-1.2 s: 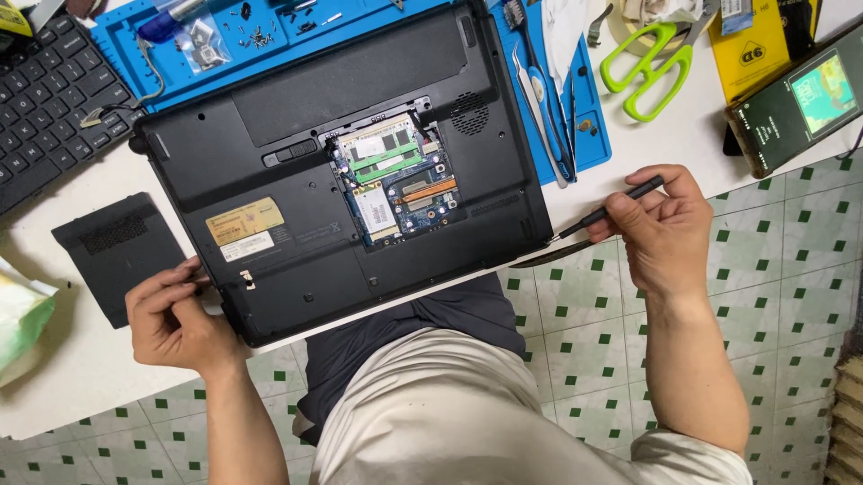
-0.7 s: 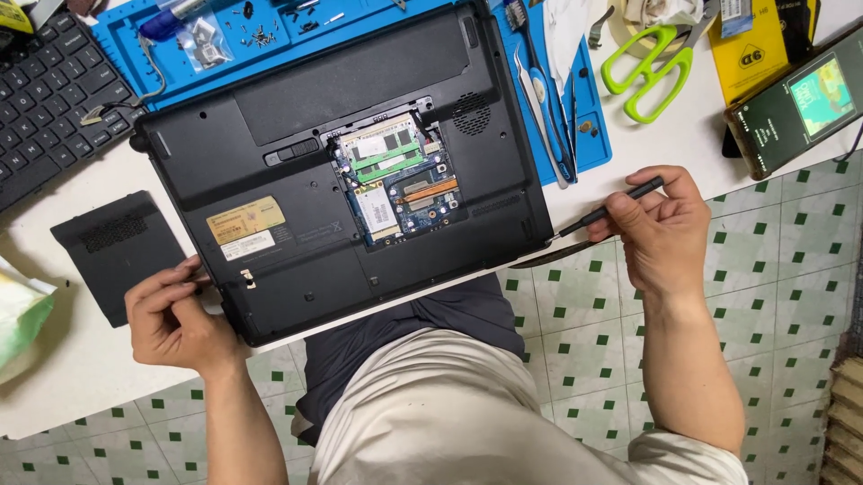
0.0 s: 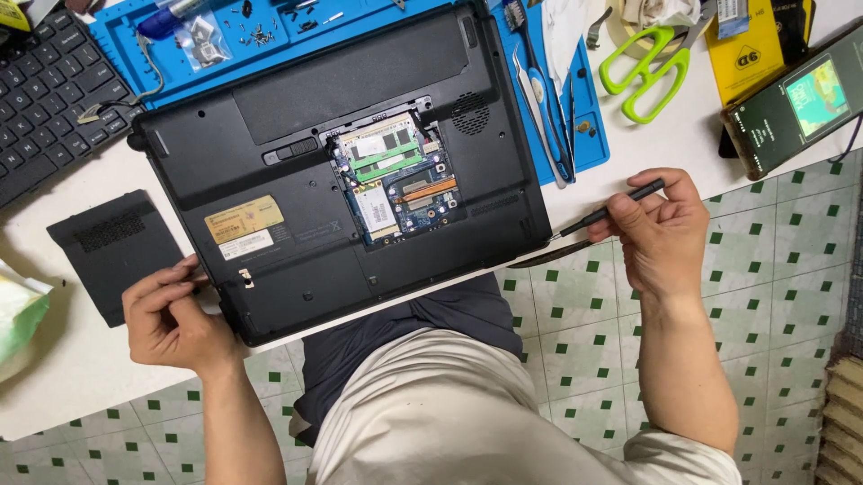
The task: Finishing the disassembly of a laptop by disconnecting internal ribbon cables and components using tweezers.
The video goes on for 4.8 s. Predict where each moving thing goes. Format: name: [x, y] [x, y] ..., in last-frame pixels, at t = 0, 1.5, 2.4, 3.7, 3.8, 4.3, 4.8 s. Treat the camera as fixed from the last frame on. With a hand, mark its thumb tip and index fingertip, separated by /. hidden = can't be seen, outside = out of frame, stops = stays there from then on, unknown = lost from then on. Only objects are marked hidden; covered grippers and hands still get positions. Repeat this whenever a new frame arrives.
black precision screwdriver: [608, 210] [604, 207] [614, 222] [612, 252] [614, 252] [607, 256] [598, 265]
left hand: [175, 287]/[190, 291] [519, 273]/[551, 255] [519, 279]/[553, 246] [527, 282]/[547, 261] [529, 280]/[545, 263] [483, 331]/[503, 321] [162, 355]/[189, 341]
right hand: [615, 198]/[633, 186] [614, 194]/[634, 181] [612, 216]/[645, 201] [580, 250]/[612, 241] [576, 249]/[607, 236] [589, 255]/[611, 246] [581, 260]/[623, 269]

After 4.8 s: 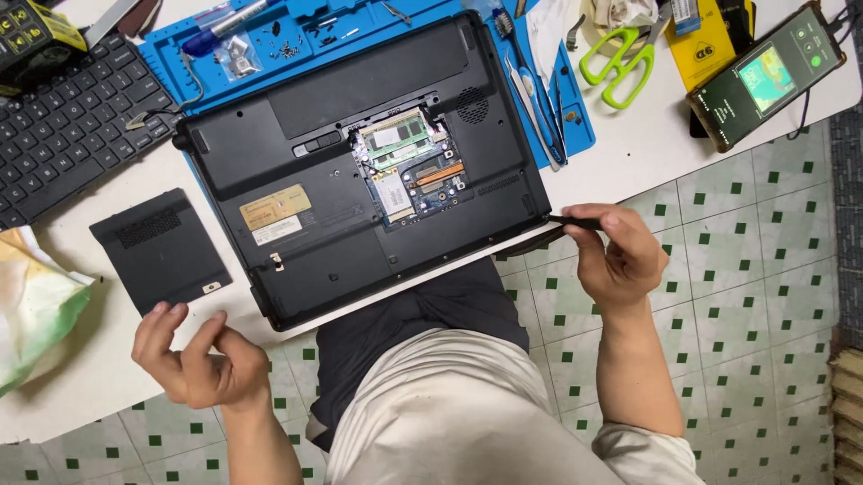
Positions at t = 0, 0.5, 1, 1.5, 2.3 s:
left hand: [197, 331]/[223, 316] [210, 308]/[230, 296] [227, 287]/[252, 290] [232, 284]/[261, 288] [230, 294]/[258, 289]
right hand: [573, 225]/[609, 218] [570, 225]/[613, 210] [568, 220]/[622, 211] [564, 220]/[621, 203] [564, 221]/[624, 209]

